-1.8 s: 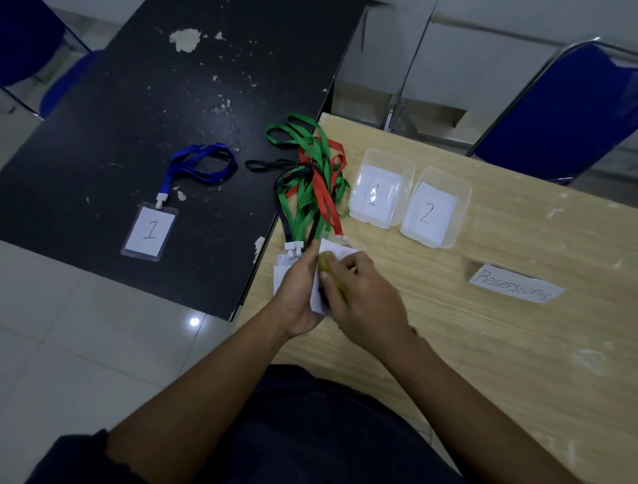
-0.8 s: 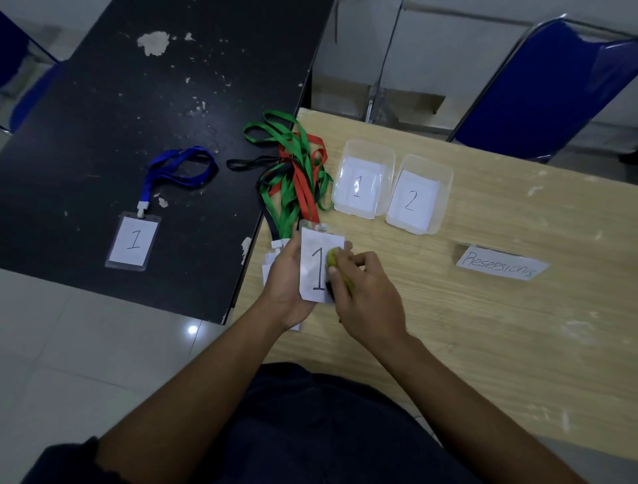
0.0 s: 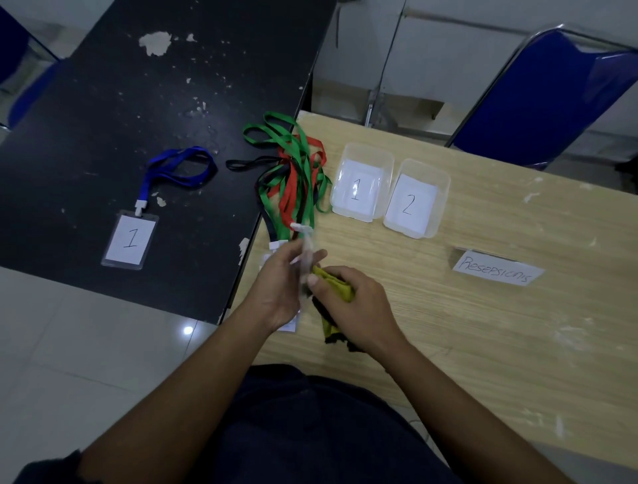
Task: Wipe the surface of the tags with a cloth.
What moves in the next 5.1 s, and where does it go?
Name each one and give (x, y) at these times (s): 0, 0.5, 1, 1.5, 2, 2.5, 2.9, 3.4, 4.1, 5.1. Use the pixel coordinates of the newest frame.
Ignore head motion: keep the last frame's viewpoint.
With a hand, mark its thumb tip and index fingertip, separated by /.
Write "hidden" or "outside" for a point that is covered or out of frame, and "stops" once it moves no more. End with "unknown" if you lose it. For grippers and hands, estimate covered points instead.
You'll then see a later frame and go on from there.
yellow and black cloth: (335, 297) (352, 322) (330, 290) (305, 296) (315, 279) (321, 278) (306, 288) (312, 290) (304, 252) (422, 296)
number 1 tag with red lanyard: (306, 265) (306, 268) (301, 265) (316, 264) (319, 271) (308, 273) (305, 262) (303, 257) (308, 262) (324, 278)
left hand: (308, 241)/(323, 244) (299, 244)/(314, 247) (282, 227)/(324, 234) (293, 235)/(332, 246) (301, 237)/(338, 248) (294, 235)/(326, 244) (287, 228)/(322, 235) (287, 225)/(323, 227) (297, 230)/(331, 234) (316, 253)/(336, 257)
right hand: (310, 277)/(310, 277) (324, 279)/(320, 285) (319, 289)/(325, 262) (297, 301)/(292, 274) (308, 281)/(303, 261) (320, 286)/(315, 262) (302, 294)/(301, 271) (309, 296)/(310, 275) (304, 263)/(305, 243) (423, 293)/(432, 294)

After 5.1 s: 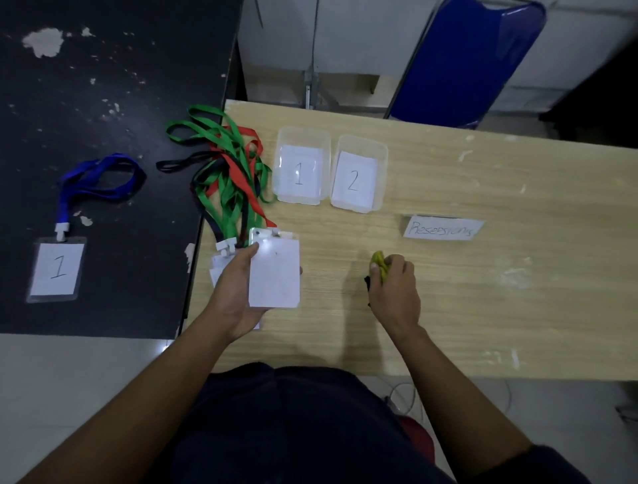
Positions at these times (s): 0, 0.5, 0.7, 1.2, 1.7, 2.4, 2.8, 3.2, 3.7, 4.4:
yellow and black cloth: (378, 267) (388, 267) (397, 285) stops
number 1 tag with red lanyard: (274, 269) (279, 277) (278, 273) (261, 260) (218, 257) outside outside outside (42, 260) (53, 265)
left hand: (261, 245)/(284, 246) (264, 254)/(286, 256) (264, 253)/(284, 252) (247, 240)/(275, 236) (187, 250)/(188, 235) outside outside outside (18, 262)/(25, 255) (23, 268)/(23, 259)
right hand: (376, 264)/(386, 264) (379, 279)/(397, 265) (333, 271)/(336, 258) (269, 253)/(262, 248) (244, 232)/(230, 234) outside outside outside (70, 240)/(55, 246) (81, 250)/(85, 253)

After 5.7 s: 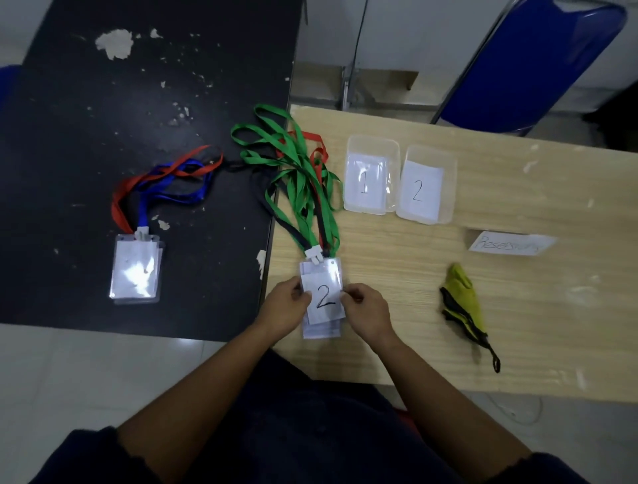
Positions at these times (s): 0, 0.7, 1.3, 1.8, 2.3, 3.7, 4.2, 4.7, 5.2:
yellow and black cloth: (464, 304) (464, 304) (457, 284) (444, 289) (364, 290) (353, 314) (360, 288) (349, 297) (339, 309)
number 2 tag with black lanyard: (323, 293) (346, 300) (379, 305) (370, 303) (345, 299) (333, 278) (332, 278) (338, 281) (341, 285)
left hand: (308, 291)/(317, 285) (317, 266)/(346, 274) (367, 268)/(392, 271) (360, 263)/(389, 273) (325, 258)/(362, 271) (301, 249)/(341, 245) (300, 248)/(340, 244) (304, 250)/(345, 247) (316, 254)/(356, 262)
right hand: (343, 295)/(341, 291) (373, 297)/(368, 299) (455, 291)/(462, 284) (445, 292)/(451, 273) (372, 301)/(363, 268) (355, 328)/(344, 299) (355, 293)/(354, 281) (345, 298)/(342, 291) (339, 318)/(335, 313)

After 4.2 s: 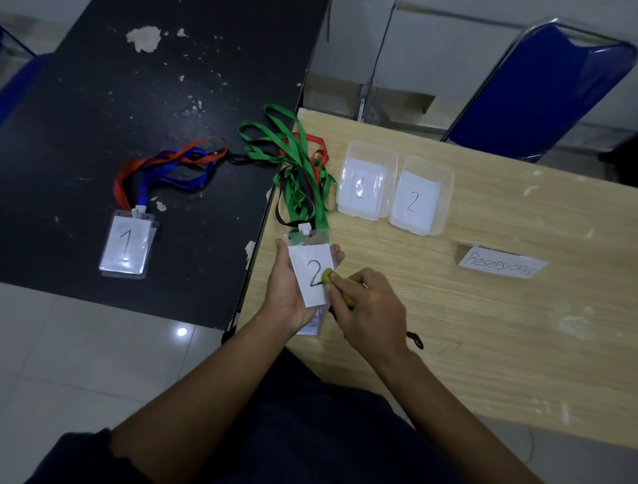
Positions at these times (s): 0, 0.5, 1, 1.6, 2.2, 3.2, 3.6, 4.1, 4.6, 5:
yellow and black cloth: (339, 285) (327, 291) (315, 301) (340, 271) (315, 290) (331, 271) (335, 263) (326, 259) (334, 262) (332, 275)
number 2 tag with black lanyard: (313, 272) (319, 276) (321, 280) (321, 292) (312, 300) (325, 289) (323, 288) (314, 273) (316, 270) (310, 274)
left hand: (283, 238)/(324, 240) (287, 240)/(329, 243) (298, 246)/(338, 258) (308, 249)/(342, 259) (307, 255)/(338, 263) (318, 249)/(348, 258) (313, 250)/(344, 260) (307, 237)/(342, 248) (301, 232)/(340, 242) (303, 234)/(335, 243)
right hand: (330, 286)/(331, 275) (319, 289)/(318, 283) (309, 307)/(306, 302) (323, 258)/(320, 254) (300, 287)/(294, 279) (343, 289)/(332, 260) (337, 272)/(331, 261) (324, 270)/(317, 255) (334, 274)/(329, 252) (339, 289)/(328, 271)

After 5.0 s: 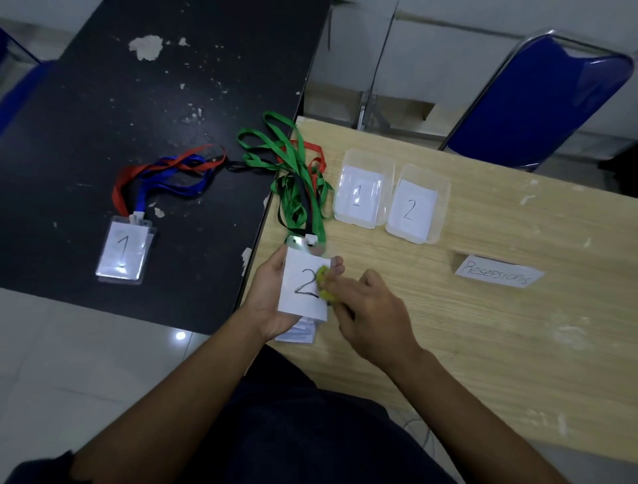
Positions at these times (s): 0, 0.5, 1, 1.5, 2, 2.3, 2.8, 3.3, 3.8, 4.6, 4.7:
yellow and black cloth: (325, 284) (307, 312) (366, 301) (307, 298) (323, 265) (293, 301) (292, 294) (292, 306) (305, 283) (300, 301) (312, 311)
number 2 tag with black lanyard: (304, 282) (300, 277) (307, 277) (310, 278) (313, 301) (301, 278) (296, 270) (296, 271) (302, 281) (293, 283) (288, 283)
left hand: (298, 243)/(330, 251) (289, 244)/(322, 250) (304, 265)/(313, 257) (267, 229)/(333, 252) (301, 251)/(338, 267) (281, 250)/(324, 266) (286, 244)/(318, 251) (283, 246)/(315, 249) (299, 255)/(327, 261) (280, 251)/(316, 257) (278, 250)/(312, 258)
right hand: (333, 298)/(322, 280) (311, 319)/(299, 303) (360, 277)/(356, 262) (313, 312)/(301, 290) (319, 268)/(312, 249) (290, 309)/(279, 292) (288, 298)/(280, 283) (292, 312)/(285, 290) (299, 283)/(286, 268) (303, 311)/(295, 297) (317, 316)/(305, 305)

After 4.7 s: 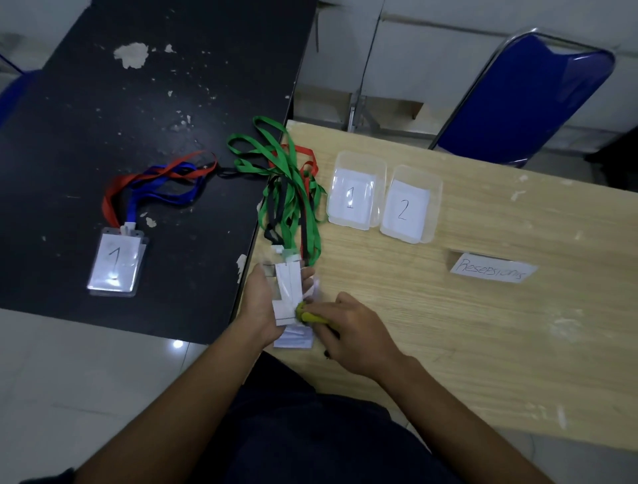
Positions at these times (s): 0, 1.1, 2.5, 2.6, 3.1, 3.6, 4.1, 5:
yellow and black cloth: (310, 316) (423, 334) stops
number 2 tag with black lanyard: (284, 289) (319, 295) (218, 282) (203, 276) (123, 268) (195, 281) (201, 293) (205, 283)
left hand: (273, 256)/(308, 263) (309, 275)/(313, 268) (65, 43)/(138, 70) (47, 49)/(123, 77) (71, 123)/(97, 122) (159, 130)/(167, 125) (205, 160)/(218, 163) (233, 273)/(246, 275)
right hand: (315, 321)/(302, 310) (354, 287)/(348, 278) (241, 280)/(232, 271) (226, 275)/(216, 271) (145, 266)/(132, 260) (212, 283)/(208, 278) (220, 292)/(225, 288) (307, 295)/(303, 294)

